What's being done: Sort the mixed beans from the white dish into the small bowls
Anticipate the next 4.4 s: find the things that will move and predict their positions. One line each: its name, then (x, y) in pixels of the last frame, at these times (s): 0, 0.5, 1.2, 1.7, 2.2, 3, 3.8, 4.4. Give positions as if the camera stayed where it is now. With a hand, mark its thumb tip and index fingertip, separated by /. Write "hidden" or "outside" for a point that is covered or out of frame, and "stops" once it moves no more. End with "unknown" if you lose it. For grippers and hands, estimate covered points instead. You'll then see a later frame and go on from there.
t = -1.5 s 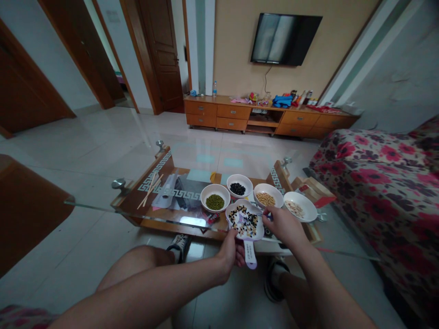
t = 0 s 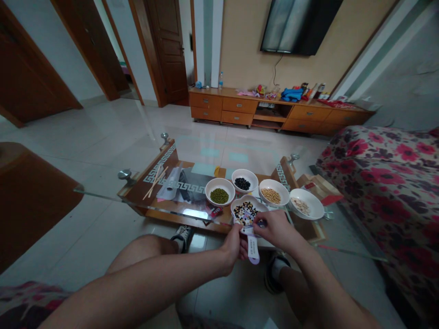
purple-handled metal tweezers: (257, 222) (260, 209) (261, 215) (259, 215) (259, 216) (258, 207) (261, 193) (258, 213)
right hand: (255, 223)/(255, 225) (261, 209)/(261, 210) (262, 216)/(263, 217) (260, 217)/(261, 217) (261, 217)/(261, 218) (259, 208)/(259, 209) (261, 195)/(262, 196) (258, 216)/(259, 216)

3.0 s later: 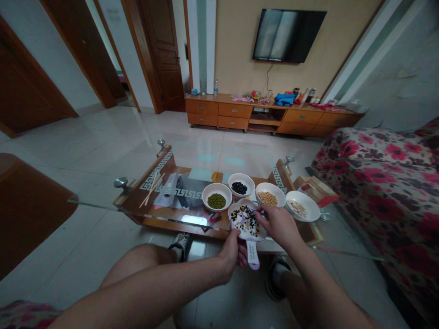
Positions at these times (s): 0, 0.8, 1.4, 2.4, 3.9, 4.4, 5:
purple-handled metal tweezers: (256, 211) (258, 196) (256, 217) (252, 219) (266, 210) (261, 218) (260, 219)
right hand: (257, 212)/(257, 213) (258, 199)/(260, 199) (256, 220)/(258, 220) (255, 221)/(255, 221) (268, 213)/(267, 213) (263, 220)/(263, 222) (262, 220)/(262, 221)

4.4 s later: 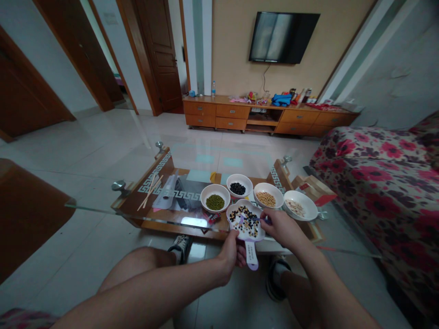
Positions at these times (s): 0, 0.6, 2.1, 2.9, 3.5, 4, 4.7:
purple-handled metal tweezers: (260, 218) (259, 219) (258, 218) (258, 218) (261, 219) (260, 219) (257, 208)
right hand: (261, 220)/(262, 222) (260, 220)/(260, 221) (259, 220)/(260, 221) (260, 220)/(260, 222) (262, 220)/(262, 221) (262, 220)/(262, 222) (258, 211)/(257, 212)

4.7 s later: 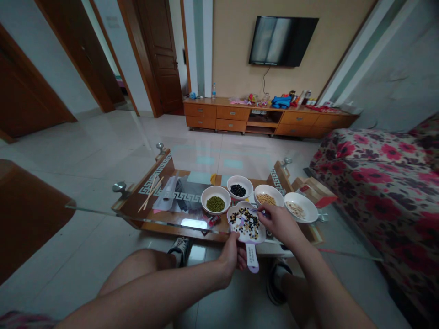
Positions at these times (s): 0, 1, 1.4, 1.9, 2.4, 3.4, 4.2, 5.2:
purple-handled metal tweezers: (258, 210) (249, 220) (247, 220) (248, 220) (247, 214) stops
right hand: (258, 213)/(257, 214) (250, 222)/(249, 221) (250, 222)/(250, 221) (250, 222)/(250, 222) (250, 216)/(249, 217) (249, 214)/(248, 214) (248, 220)/(249, 221) (250, 216)/(250, 217)

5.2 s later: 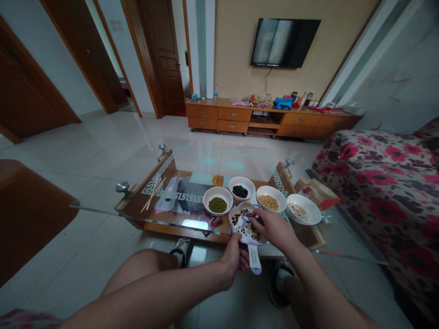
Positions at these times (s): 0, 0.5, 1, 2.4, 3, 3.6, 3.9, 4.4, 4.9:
purple-handled metal tweezers: (250, 217) (280, 204) (261, 216) (259, 217) (257, 196) (262, 200) (263, 208) (260, 218) (257, 218)
right hand: (252, 218)/(252, 219) (279, 205)/(281, 206) (262, 217)/(263, 218) (260, 219)/(260, 220) (256, 197)/(256, 197) (261, 201)/(261, 201) (263, 210)/(264, 210) (262, 220)/(263, 221) (260, 220)/(260, 221)

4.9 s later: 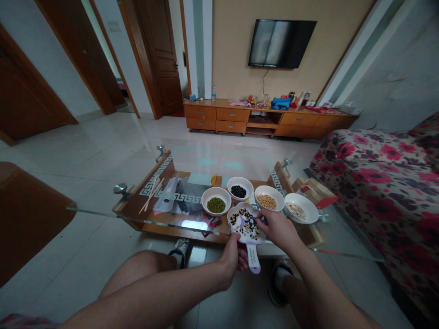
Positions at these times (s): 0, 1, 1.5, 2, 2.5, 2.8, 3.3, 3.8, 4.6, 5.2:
purple-handled metal tweezers: (256, 218) (255, 218) (253, 200) (251, 201) (246, 220) (242, 224) (243, 225) (242, 225) (253, 201) (257, 202)
right hand: (259, 219)/(259, 221) (256, 219)/(256, 220) (253, 202)/(254, 202) (251, 203)/(252, 203) (247, 223)/(246, 222) (244, 226)/(243, 226) (245, 227)/(244, 227) (244, 227)/(243, 227) (253, 204)/(253, 204) (256, 204)/(256, 204)

